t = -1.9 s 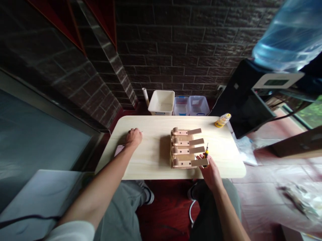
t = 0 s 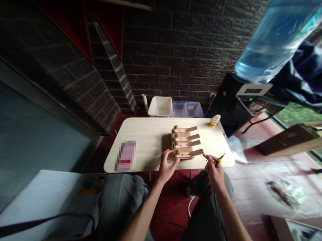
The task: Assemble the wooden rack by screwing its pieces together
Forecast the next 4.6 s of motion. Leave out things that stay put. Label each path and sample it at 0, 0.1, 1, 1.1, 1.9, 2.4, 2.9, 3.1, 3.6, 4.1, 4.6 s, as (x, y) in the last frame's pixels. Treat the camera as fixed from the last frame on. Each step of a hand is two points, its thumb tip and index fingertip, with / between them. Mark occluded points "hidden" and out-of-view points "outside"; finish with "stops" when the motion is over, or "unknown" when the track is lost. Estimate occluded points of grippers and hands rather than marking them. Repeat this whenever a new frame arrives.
wooden rack with four hooks: (184, 143) (184, 143) (174, 130) (175, 130) (174, 129) stops
yellow and black screwdriver: (219, 161) (216, 155) (195, 124) (195, 124) (194, 121) (197, 118) (198, 118) (197, 117) (197, 117) (183, 130) (180, 136)
small metal screw: (204, 155) (204, 152) hidden hidden hidden (186, 117) hidden hidden hidden hidden hidden
left hand: (178, 159)/(173, 152) (180, 158)/(175, 152) (173, 142)/(170, 138) (174, 142)/(171, 138) (173, 141)/(170, 138) (173, 141)/(170, 138) (171, 140)/(170, 137) (171, 140)/(170, 138) (171, 139)/(170, 137) (166, 138)/(162, 133) (176, 150)/(176, 148)
right hand: (209, 157)/(205, 156) (207, 152)/(205, 153) (188, 122)/(188, 125) (188, 122)/(189, 126) (187, 120)/(190, 123) (189, 118)/(190, 122) (191, 117)/(192, 118) (190, 116)/(190, 118) (189, 117)/(189, 118) (179, 132)/(178, 134) (182, 136)/(178, 136)

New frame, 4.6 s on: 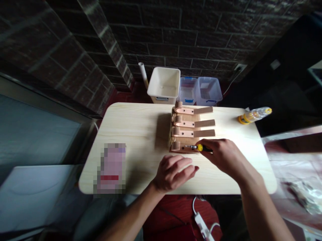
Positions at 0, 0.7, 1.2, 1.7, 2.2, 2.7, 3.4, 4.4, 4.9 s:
yellow and black screwdriver: (200, 147) (202, 148) (232, 126) (232, 128) (228, 127) (229, 127) (228, 127) (226, 133) (225, 133)
left hand: (192, 171)/(193, 169) (188, 161)/(195, 155) (196, 158)/(199, 156) (196, 151)/(197, 149) (196, 148)/(200, 148) (194, 146)/(196, 149) (193, 147)/(197, 150) stops
right hand: (203, 149)/(196, 147) (202, 148)/(196, 148) (218, 124)/(216, 130) (224, 125)/(219, 128) (220, 123)/(216, 128) (221, 123)/(216, 128) (221, 124)/(217, 130) (213, 132)/(217, 142) (211, 132)/(217, 141)

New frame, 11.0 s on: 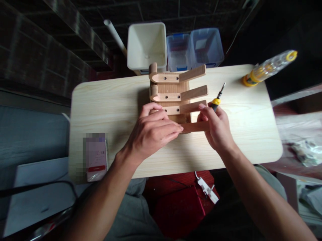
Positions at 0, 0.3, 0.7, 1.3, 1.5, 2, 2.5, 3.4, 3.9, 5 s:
wooden rack with four hooks: (172, 104) (172, 103) (172, 104) (173, 104) (174, 105) (176, 111) (176, 113) (177, 117) (177, 118) (176, 119)
yellow and black screwdriver: (216, 102) (216, 102) (215, 103) (215, 103) (213, 108) (205, 135) (272, 110) (229, 102) (233, 101) (146, 125)
left hand: (176, 129)/(181, 131) (177, 129)/(181, 132) (177, 129)/(181, 133) (176, 128)/(180, 132) (174, 129)/(179, 132) (159, 137)/(169, 135) (160, 138)/(164, 137) (148, 132)/(152, 132) (147, 130)/(150, 130) (138, 132)/(140, 125)
right hand: (198, 104)/(208, 113) (198, 104)/(208, 114) (198, 105)/(208, 115) (197, 104)/(208, 115) (196, 109)/(204, 121) (187, 134)/(190, 147) (250, 103)/(245, 110) (220, 94)/(221, 112) (216, 95)/(218, 110) (130, 136)/(151, 134)

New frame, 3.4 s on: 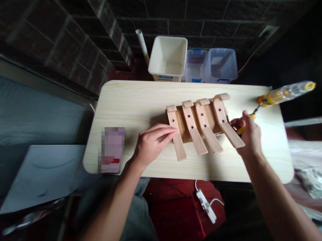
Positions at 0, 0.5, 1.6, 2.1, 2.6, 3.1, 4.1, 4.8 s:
yellow and black screwdriver: (251, 117) (255, 117) (177, 126) (178, 127) (177, 130) (175, 131) (176, 127) (177, 125)
small metal screw: hidden hidden hidden (169, 123) (167, 129) (168, 131) (167, 124) (167, 123)
left hand: (174, 133)/(178, 133) (173, 131)/(177, 131) (163, 132)/(167, 125) (173, 142)/(171, 122) (170, 133)/(172, 137) (171, 133)/(170, 141) (172, 135)/(172, 138) (170, 130)/(169, 137)
right hand: (244, 109)/(241, 126) (239, 109)/(239, 123) (163, 133)/(177, 135) (168, 133)/(176, 134) (176, 135)/(176, 137) (178, 134)/(178, 134) (171, 134)/(178, 134) (173, 133)/(182, 135)

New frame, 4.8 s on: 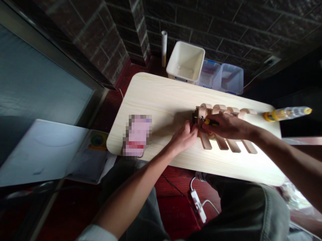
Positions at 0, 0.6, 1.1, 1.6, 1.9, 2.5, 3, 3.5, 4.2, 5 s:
yellow and black screwdriver: (207, 121) (205, 123) (204, 125) (203, 127) (202, 126) (203, 126) (203, 128) (202, 127) (202, 125) (206, 126)
small metal screw: (196, 118) (195, 123) (194, 124) (195, 126) (194, 125) (194, 126) (195, 129) (195, 127) stops
left hand: (198, 125)/(196, 131) (201, 126)/(197, 129) (200, 128)/(198, 132) (197, 132)/(199, 135) (195, 134)/(197, 136) (195, 134)/(195, 135) (195, 133)/(196, 136) (194, 133)/(196, 135) (194, 128)/(195, 125) (202, 129)/(203, 124)
right hand: (204, 127)/(208, 130) (205, 129)/(204, 126) (205, 129)/(202, 129) (205, 130)/(203, 131) (203, 129)/(203, 130) (204, 131)/(203, 130) (205, 131)/(203, 131) (202, 130)/(203, 131) (205, 129)/(203, 129) (208, 131)/(206, 131)

